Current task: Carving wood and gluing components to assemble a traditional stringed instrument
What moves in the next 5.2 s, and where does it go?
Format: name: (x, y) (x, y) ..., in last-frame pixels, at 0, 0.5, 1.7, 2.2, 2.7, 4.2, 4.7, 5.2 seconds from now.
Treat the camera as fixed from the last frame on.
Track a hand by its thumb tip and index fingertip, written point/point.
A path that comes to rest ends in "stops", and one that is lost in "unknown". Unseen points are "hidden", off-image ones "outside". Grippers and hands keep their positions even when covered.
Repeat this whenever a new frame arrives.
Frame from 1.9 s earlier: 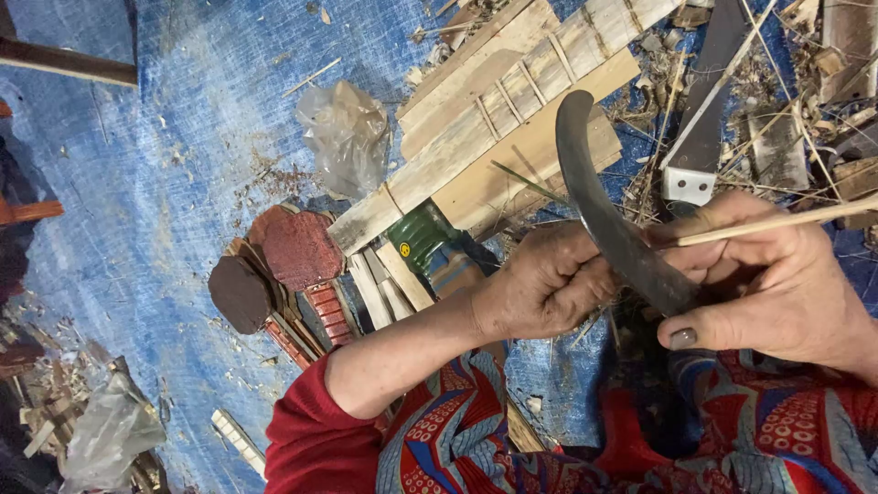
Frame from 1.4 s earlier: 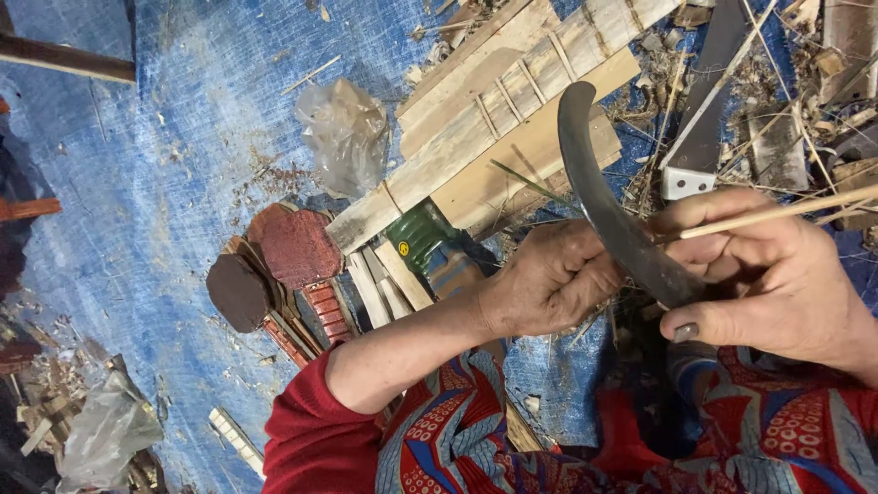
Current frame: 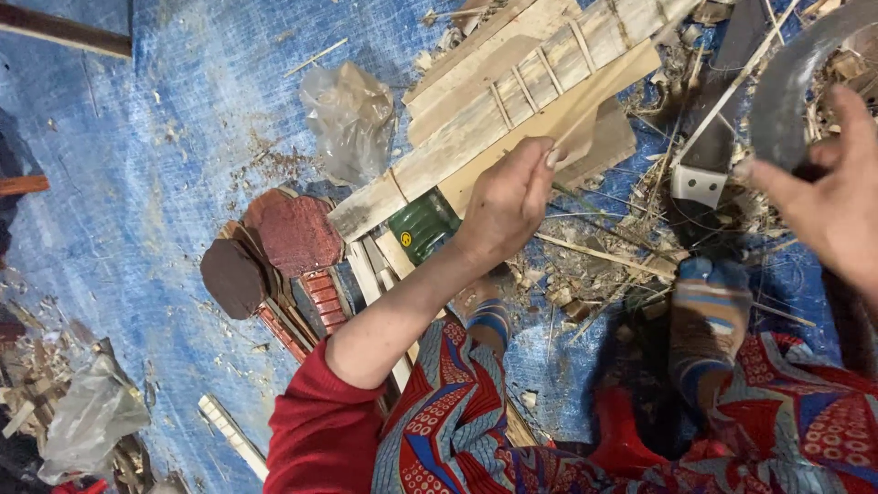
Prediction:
curved sickle knife: (782, 123) (739, 92) (739, 92) (739, 92) (739, 92) hidden hidden hidden
long thin bamboo strip: (610, 82) (652, 136) (553, 21) (530, 62) (543, 70) (556, 113) (500, 78) (492, 75)
left hand: (548, 161)/(559, 151) (575, 154)/(577, 141) (504, 73)/(516, 33) (528, 86)/(527, 43) (540, 100)/(538, 55) (540, 132)/(540, 141) (496, 92)/(512, 78) (481, 82)/(495, 66)
right hand: (754, 169)/(845, 86) (705, 127)/(690, 112) (583, 45)/(553, 21) (558, 92)/(542, 61) (570, 93)/(559, 70) (583, 99)/(588, 96) unknown

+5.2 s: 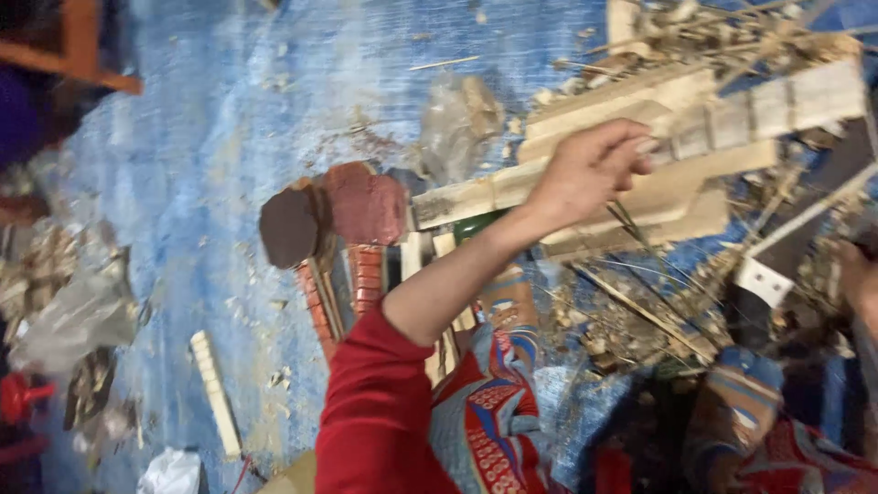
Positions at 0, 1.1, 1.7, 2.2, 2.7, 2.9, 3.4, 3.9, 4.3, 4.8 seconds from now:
curved sickle knife: hidden hidden (763, 285) (769, 288) (758, 290) (760, 292) (757, 295) (759, 297) (754, 304) (751, 312)
long thin bamboo strip: (650, 145) (695, 175) outside outside outside outside outside outside outside outside
left hand: (638, 147)/(656, 139) (674, 175)/(689, 177) (710, 234)/(704, 251) (706, 259)/(726, 269) (716, 268)/(734, 272) (716, 272)/(737, 276) (713, 275)/(729, 283) (711, 279)/(730, 284) (719, 286)/(735, 286) (712, 307)/(739, 304)

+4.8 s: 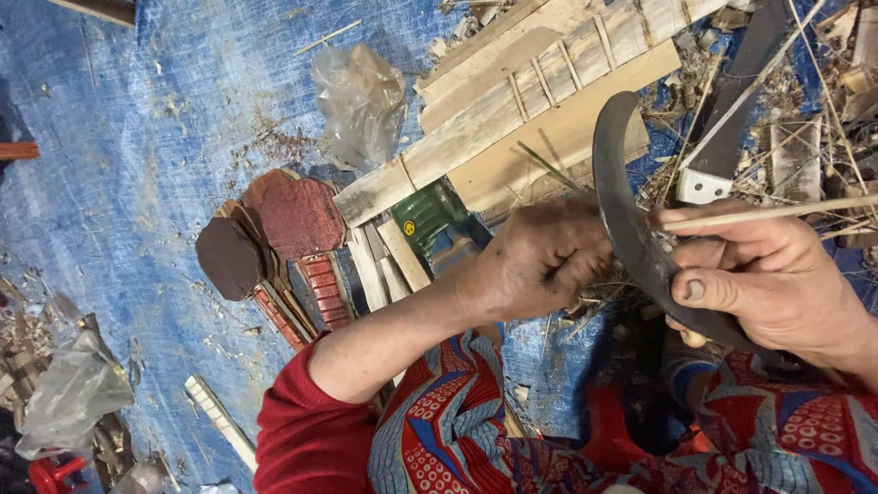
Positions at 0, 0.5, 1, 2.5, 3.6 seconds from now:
long thin bamboo strip: (768, 213) (769, 228) (763, 230) (775, 259) (771, 266)
left hand: (606, 254)/(627, 245) (629, 267)/(642, 257) (629, 264)/(649, 246) (639, 300)/(659, 285) (643, 312)/(644, 313)
right hand: (691, 294)/(662, 218) (696, 292)/(678, 228) (682, 343)/(671, 230) (691, 363)/(683, 264) (694, 365)/(690, 273)

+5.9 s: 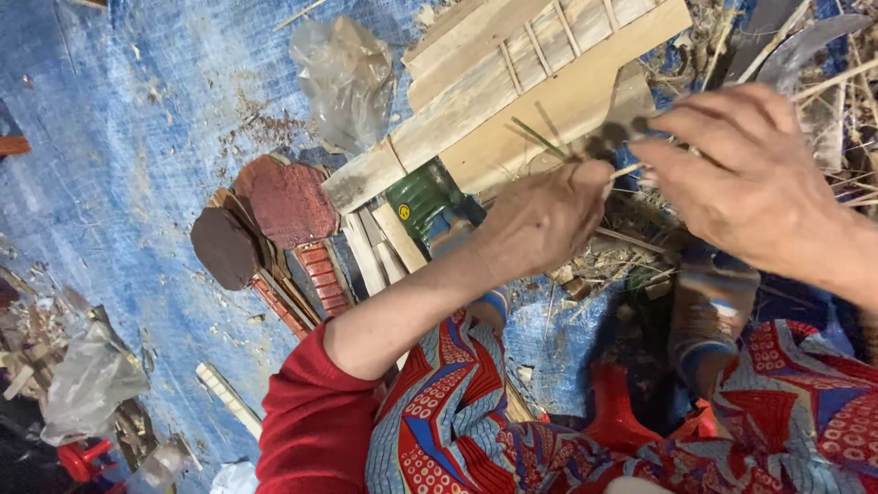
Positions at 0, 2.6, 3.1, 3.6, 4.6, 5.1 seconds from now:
long thin bamboo strip: (768, 107) (330, 251) (384, 232) (415, 215) hidden hidden
left hand: (602, 182)/(603, 174) (338, 364)/(348, 348) (399, 319)/(395, 314) (437, 281)/(449, 285) outside outside
right hand: (665, 159)/(647, 135) (711, 132)/(705, 121) unknown

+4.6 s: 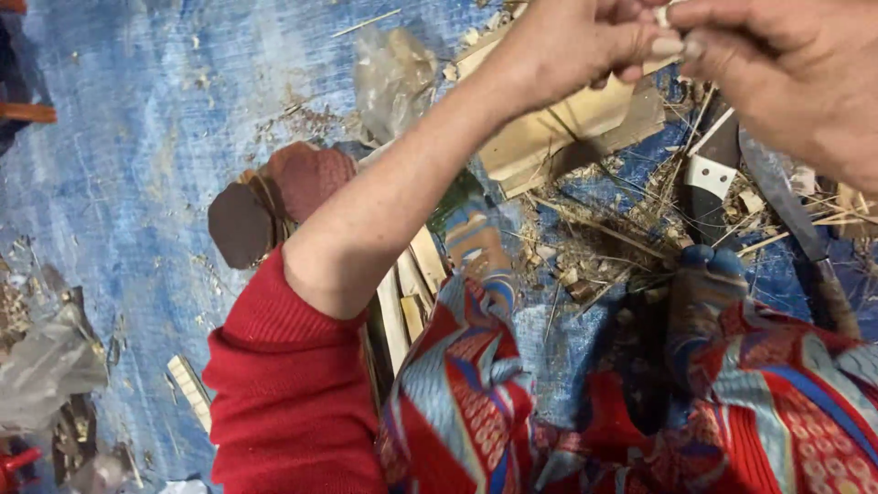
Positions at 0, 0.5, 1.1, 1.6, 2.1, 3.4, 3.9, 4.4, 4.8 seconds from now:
short bamboo piece: (664, 19) (617, 76) (596, 96) (593, 110) (589, 105) hidden hidden hidden hidden
left hand: (668, 39)/(659, 50) (561, 45)/(561, 31) (371, 121)/(372, 125) (410, 146)/(411, 131) (435, 141)/(434, 134) (462, 145)/(463, 134) (474, 131)/(477, 119) (499, 100)/(502, 91) (577, 89)/(587, 42)
right hand: (686, 49)/(668, 13) (653, 91)/(653, 80) (633, 101)/(627, 94) (616, 110)/(609, 103) (602, 112)/(604, 100) unknown

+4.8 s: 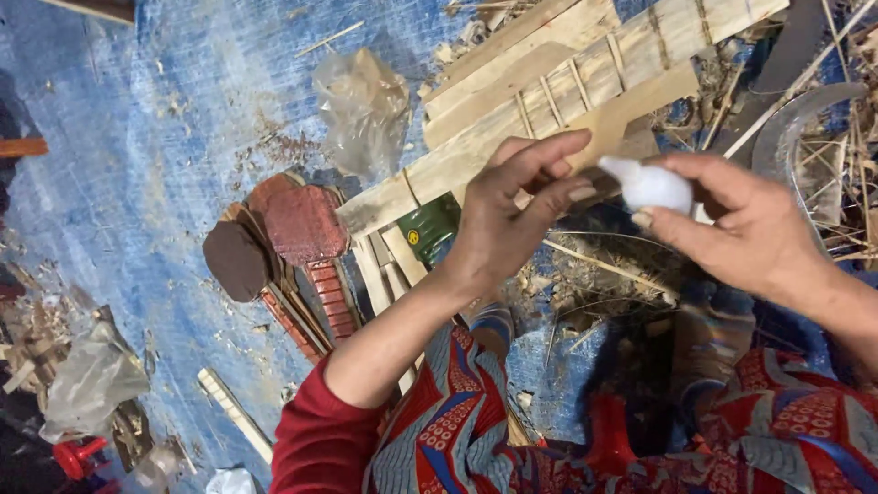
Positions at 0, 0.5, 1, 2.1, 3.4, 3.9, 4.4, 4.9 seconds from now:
small white glue bottle: (654, 189) (632, 213) (736, 90) (718, 43) (724, 63) (729, 81) (729, 90) (726, 97)
translucent glue bottle cap: (615, 167) (535, 181) (460, 189) (462, 199) stops
left hand: (571, 191)/(580, 145) (528, 191)/(536, 170) (461, 201)/(457, 184) (463, 211)/(462, 196) (461, 213)/(460, 195) (459, 212)/(454, 202) stops
right hand: (657, 224)/(657, 166) (632, 243)/(630, 190) (720, 99)/(751, 57) (708, 52)/(719, 12) (716, 69)/(713, 7) (719, 90)/(741, 50) (720, 99)/(735, 64) (719, 102)/(742, 62)

